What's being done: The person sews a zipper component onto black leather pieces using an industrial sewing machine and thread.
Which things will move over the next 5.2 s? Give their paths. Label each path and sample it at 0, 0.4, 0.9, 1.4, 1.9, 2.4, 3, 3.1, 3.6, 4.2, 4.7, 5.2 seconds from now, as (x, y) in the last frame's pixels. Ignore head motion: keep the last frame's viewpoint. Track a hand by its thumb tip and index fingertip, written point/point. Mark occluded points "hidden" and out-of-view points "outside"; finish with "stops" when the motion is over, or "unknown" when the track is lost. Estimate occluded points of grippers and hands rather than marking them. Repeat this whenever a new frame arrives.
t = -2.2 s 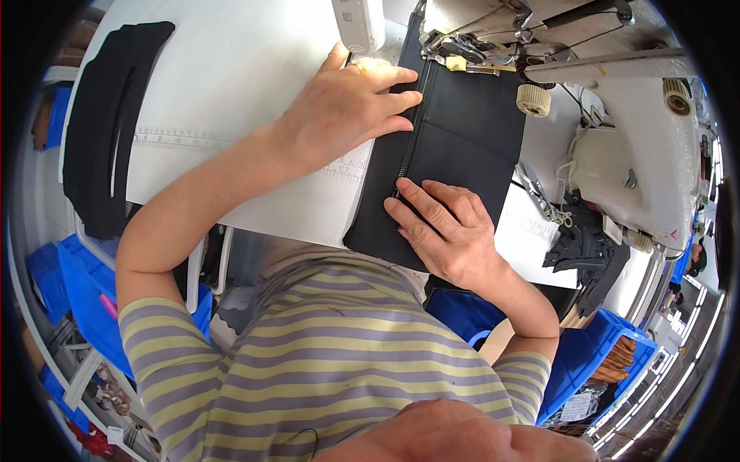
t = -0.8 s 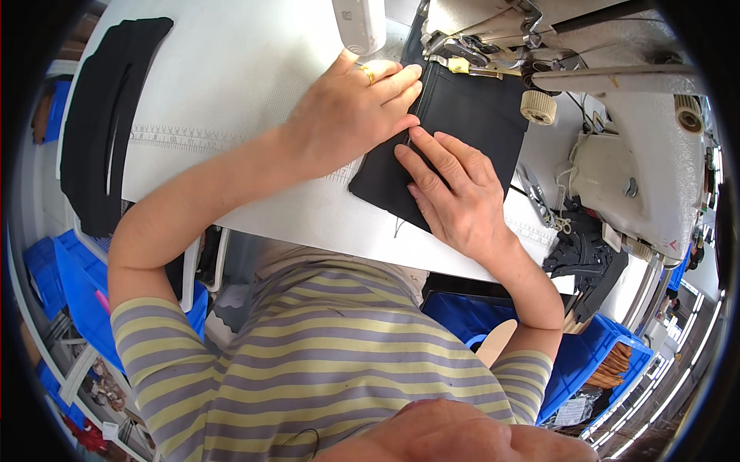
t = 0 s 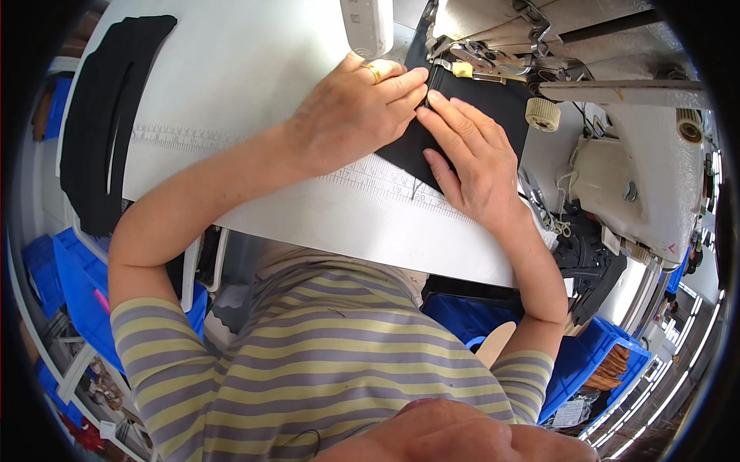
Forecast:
black leather panel with sewn zipper: (462, 92) (454, 99) (466, 79) (437, 93) (432, 94) (460, 92) (477, 133) (476, 134) (484, 120) (466, 95) stops
left hand: (406, 116)/(419, 89) (404, 111)/(417, 83) (398, 111)/(414, 87) (402, 94)/(422, 76) (400, 91)/(421, 75) (400, 86)/(421, 69) (404, 174)/(434, 145) (398, 144)/(429, 127) (367, 99)/(413, 81) (385, 86)/(419, 70) stops
right hand: (432, 154)/(426, 116) (457, 132)/(456, 112) (432, 129)/(437, 101) (443, 104)/(442, 76) (439, 103)/(441, 78) (545, 63)/(549, 59) (545, 179)/(548, 193) (544, 176)/(548, 188) (565, 129)/(572, 136) (562, 186)/(578, 165) (670, 265)/(673, 250) (672, 272)/(671, 253)

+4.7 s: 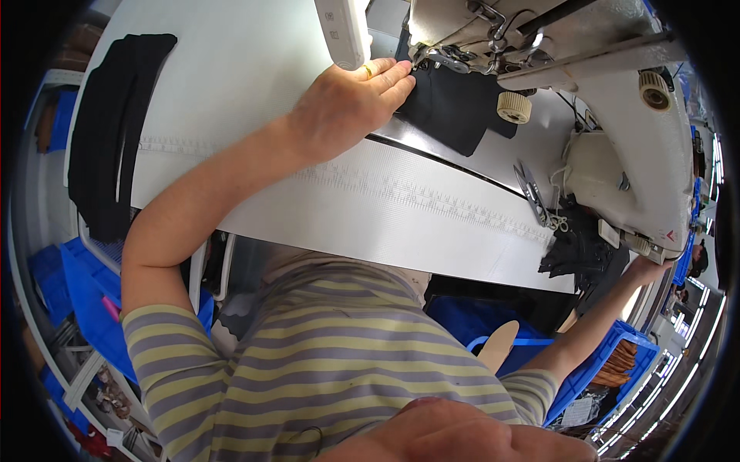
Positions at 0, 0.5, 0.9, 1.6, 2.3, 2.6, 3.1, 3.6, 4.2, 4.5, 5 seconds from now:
black leather panel with sewn zipper: (453, 99) (453, 97) (454, 96) (456, 96) (459, 96) (455, 97) (457, 94) (457, 95) (446, 97) (475, 132) (466, 150)
left hand: (379, 93)/(406, 78) (379, 95)/(407, 76) (380, 93)/(405, 76) (385, 89)/(401, 74) (381, 91)/(401, 77) (383, 92)/(402, 77) (382, 89)/(402, 75) (389, 87)/(402, 73) (376, 92)/(404, 77) (357, 103)/(387, 80) (402, 136)/(403, 92)
right hand: (674, 256)/(677, 240) (676, 263)/(674, 244) (689, 240)/(682, 232) (687, 250)/(689, 237) (696, 228)/(692, 222) (686, 246)/(684, 234) (678, 263)/(676, 248) (681, 256)/(681, 240) (543, 63)/(553, 53) (557, 147)/(566, 159) (556, 175)/(576, 159)

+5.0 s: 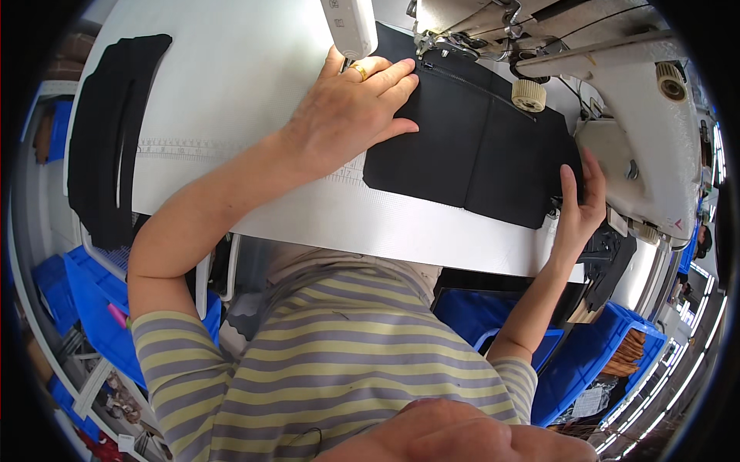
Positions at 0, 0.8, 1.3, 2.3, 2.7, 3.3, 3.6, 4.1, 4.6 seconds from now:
black leather panel with sewn zipper: (474, 141) (453, 149) (470, 138) (475, 130) (475, 127) (474, 127) (472, 128) (467, 126) (405, 246)
metal thread snips: (537, 186) (537, 186) (537, 186) (537, 186) (537, 186) (537, 186) (537, 186) (562, 216) (559, 228)
left hand: (409, 128)/(408, 83) (402, 123)/(413, 77) (405, 126)/(414, 83) (404, 112)/(416, 72) (404, 112)/(416, 70) (403, 109)/(416, 69) (402, 107)/(417, 68) (381, 157)/(413, 113) (328, 258)/(362, 248)
right hand: (564, 164)/(583, 148) (439, 67)/(439, 59) (719, 229)/(722, 229) (688, 215)/(683, 211) (695, 224)/(686, 213) (664, 236)/(666, 221) (671, 263)/(669, 255) (557, 220)/(559, 212) (540, 209)/(560, 197)

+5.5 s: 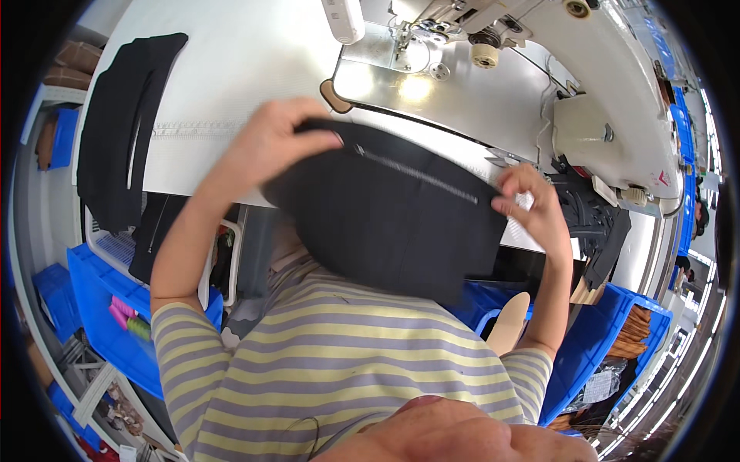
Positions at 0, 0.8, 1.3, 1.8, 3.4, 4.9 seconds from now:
black leather panel with sewn zipper: (393, 214) (345, 132) (209, 228) (170, 243) hidden hidden
black leather panel with slot: (120, 125) (120, 125) (120, 125) (120, 125) (267, 160) (343, 139)
metal thread snips: (504, 162) (509, 160) (518, 115) (529, 102) (530, 110) (530, 110)
left hand: (326, 146)/(326, 134) (327, 72)/(331, 69) (164, 238)/(165, 231) (95, 168)/(94, 167) (330, 65)/(326, 49) (401, 143)/(427, 117)
right hand: (493, 204)/(504, 190) (525, 162)/(525, 135) (531, 130)/(528, 113) (539, 115)/(539, 97) (501, 167)/(503, 160) (503, 176)/(504, 170)

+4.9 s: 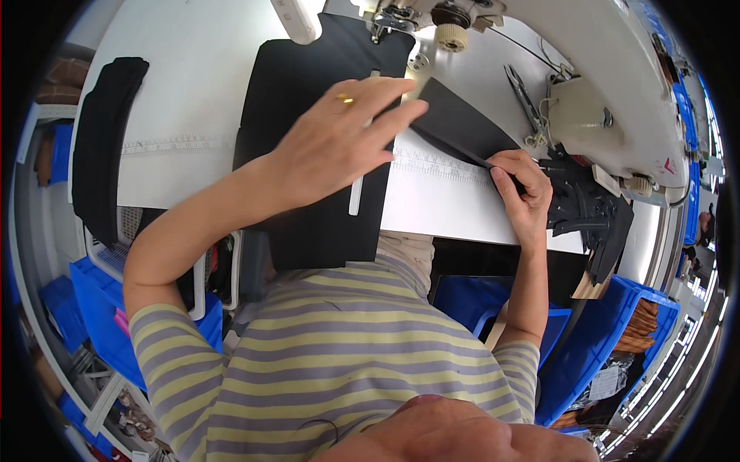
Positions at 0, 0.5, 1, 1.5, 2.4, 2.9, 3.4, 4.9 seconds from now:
dark gray lining fabric: (465, 127) (470, 156) (469, 156) (474, 158) (430, 164) (440, 174) (446, 181) (446, 181)
black zipper: hidden hidden hidden hidden hidden (483, 213) (413, 176) (416, 178)
left hand: (380, 141)/(405, 111) (404, 157)/(410, 150) (411, 143)/(415, 136) (393, 186)/(412, 161) (404, 132)/(430, 96) (414, 150)/(440, 120) (425, 138)/(440, 127) (418, 144)/(433, 131)
right hand: (495, 169)/(495, 163) (488, 213)/(504, 192) (516, 188)/(521, 185) (395, 227)/(421, 153) (600, 227)/(604, 217) (485, 208)/(474, 197) (443, 130)/(444, 84) (448, 161)/(454, 121)

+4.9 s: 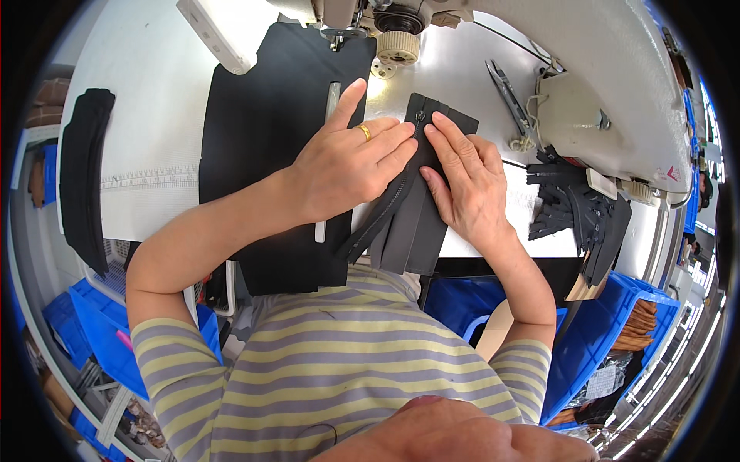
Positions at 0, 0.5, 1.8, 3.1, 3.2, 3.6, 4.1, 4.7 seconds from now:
black leather panel with slot: (277, 156) (277, 156) (277, 156) (286, 163) (288, 163) (285, 189) (290, 171) (289, 173)
dark gray lining fabric: (422, 196) (421, 198) (446, 172) (441, 200) (437, 204) (406, 112) (385, 211) (391, 216)
black zipper: (391, 194) (390, 195) (419, 173) (418, 172) (415, 176) (355, 175) (347, 161) (353, 161)
left hand: (390, 157)/(406, 142) (391, 150)/(413, 140) (397, 118)/(417, 110) (306, 284)/(311, 244) (298, 261)/(312, 233) (278, 278)/(291, 245) (305, 268)/(316, 250) (304, 265)/(321, 249)
right hand: (427, 170)/(431, 128) (428, 168)/(431, 128) (411, 247)/(414, 242) (429, 154)/(434, 120) (426, 157)/(430, 124) (380, 167)/(377, 134) (365, 138)/(353, 105) (376, 135)/(362, 105)

